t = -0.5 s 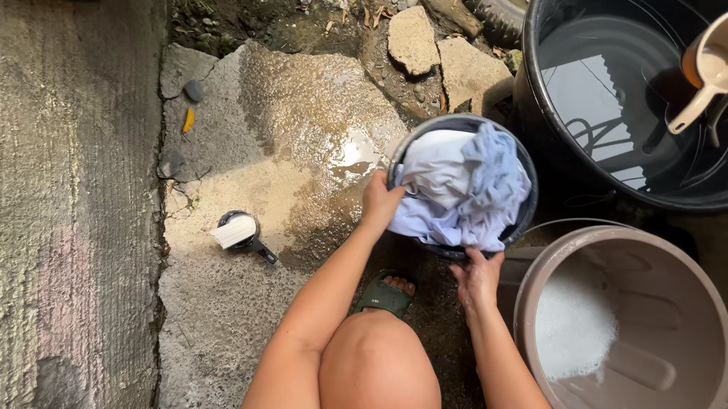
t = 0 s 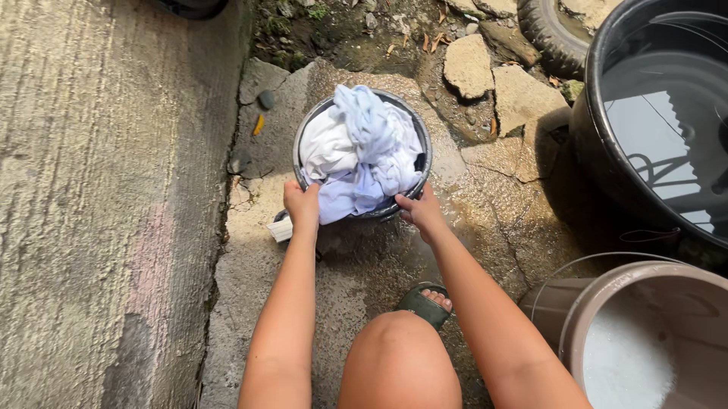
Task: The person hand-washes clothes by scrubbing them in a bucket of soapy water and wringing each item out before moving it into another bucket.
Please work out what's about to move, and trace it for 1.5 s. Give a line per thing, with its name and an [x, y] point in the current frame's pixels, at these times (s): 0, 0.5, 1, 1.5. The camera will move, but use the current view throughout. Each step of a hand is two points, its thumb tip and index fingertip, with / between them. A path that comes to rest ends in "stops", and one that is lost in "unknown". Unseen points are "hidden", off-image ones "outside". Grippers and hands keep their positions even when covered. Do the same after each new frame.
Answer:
black bucket of wet clothes: [362, 157] [346, 154] [347, 164] [347, 164]
brown plastic bucket of soapy water: [643, 341] [643, 341] [671, 384] [630, 350]
left hand: [317, 183]/[306, 188] [323, 198]/[316, 200] [564, 295]/[545, 267] [523, 279]/[528, 244]
right hand: [398, 198]/[409, 182] [430, 208]/[437, 186] [719, 368]/[725, 352] [693, 375]/[711, 370]

